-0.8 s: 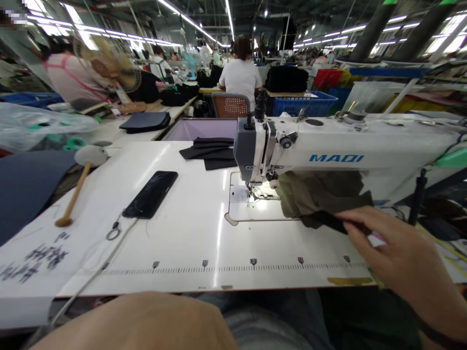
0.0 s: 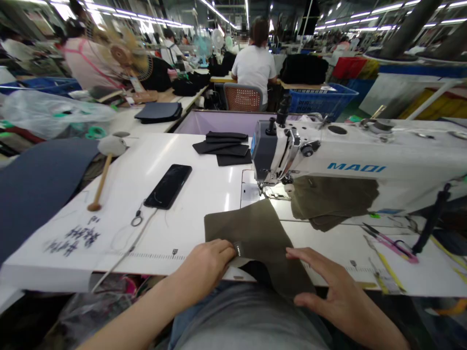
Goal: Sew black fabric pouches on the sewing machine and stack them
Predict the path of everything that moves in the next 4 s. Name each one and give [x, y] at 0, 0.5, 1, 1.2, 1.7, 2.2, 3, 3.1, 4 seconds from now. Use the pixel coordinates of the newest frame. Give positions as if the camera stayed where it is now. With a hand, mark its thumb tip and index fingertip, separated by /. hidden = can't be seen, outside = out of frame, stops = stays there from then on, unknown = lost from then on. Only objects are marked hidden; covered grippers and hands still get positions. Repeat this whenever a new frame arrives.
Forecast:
black fabric piece with olive lining: [255, 243] [260, 244] [250, 222] [249, 221] [243, 223] stops
left hand: [228, 260]/[237, 259] [215, 299]/[235, 253] [213, 229]/[218, 229] [210, 229]/[209, 204] [207, 229]/[214, 219] [206, 230]/[214, 221] [205, 230]/[212, 220] stops
right hand: [296, 294]/[286, 254] [296, 252]/[291, 248] [279, 231]/[278, 225] [279, 227]/[284, 206] [271, 225]/[267, 220] [269, 225]/[268, 222] stops

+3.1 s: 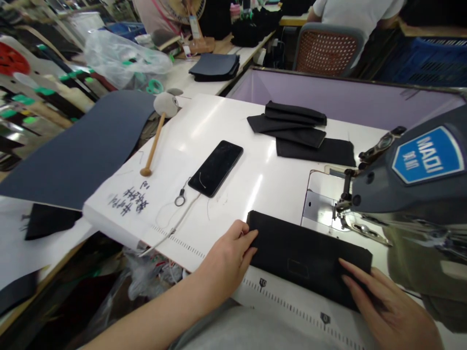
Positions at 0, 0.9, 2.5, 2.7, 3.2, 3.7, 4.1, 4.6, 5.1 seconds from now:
black fabric piece with olive lining: [308, 258] [306, 258] [299, 252] [301, 253] [300, 253] [298, 253] [301, 220] [324, 207] [324, 204]
left hand: [253, 246]/[262, 233] [252, 245]/[260, 235] [255, 237]/[266, 231] [270, 245]/[271, 233] [310, 278]/[310, 243] [271, 260]/[267, 221] [289, 225]/[288, 202] [331, 243]/[329, 227] [326, 232]/[330, 218]
right hand: [352, 283]/[342, 263] [348, 277]/[339, 260] [349, 258]/[341, 250] [348, 258]/[346, 250] [316, 274]/[315, 243] [314, 275]/[313, 241] [331, 278]/[330, 255] [354, 275]/[336, 256] [342, 262]/[333, 239]

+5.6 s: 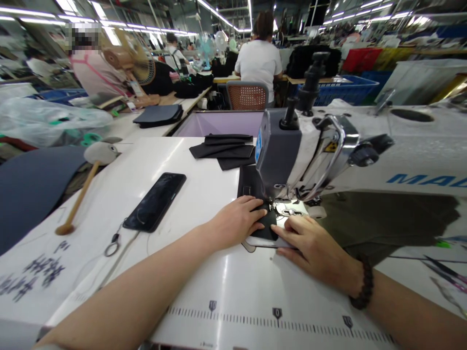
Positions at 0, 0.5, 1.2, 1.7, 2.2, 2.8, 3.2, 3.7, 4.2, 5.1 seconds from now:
black fabric piece with olive lining: [257, 199] [256, 197] [253, 185] [252, 181] [250, 181] [247, 181] [229, 231] [228, 229] [230, 211] [230, 197]
left hand: [264, 225]/[267, 212] [266, 235]/[267, 233] [267, 218]/[268, 217] [266, 213]/[267, 211] [266, 214]/[267, 210] [268, 220]/[267, 214] [277, 254]/[270, 248] [275, 249]/[269, 248] [264, 233]/[268, 228] [262, 216]/[268, 207]
right hand: [278, 248]/[271, 230] [280, 254]/[273, 240] [277, 238]/[273, 222] [277, 236]/[272, 220] [278, 237]/[272, 220] [279, 236]/[273, 222] [284, 254]/[280, 249] [282, 258]/[278, 251] [277, 245]/[273, 230] [277, 239]/[273, 224]

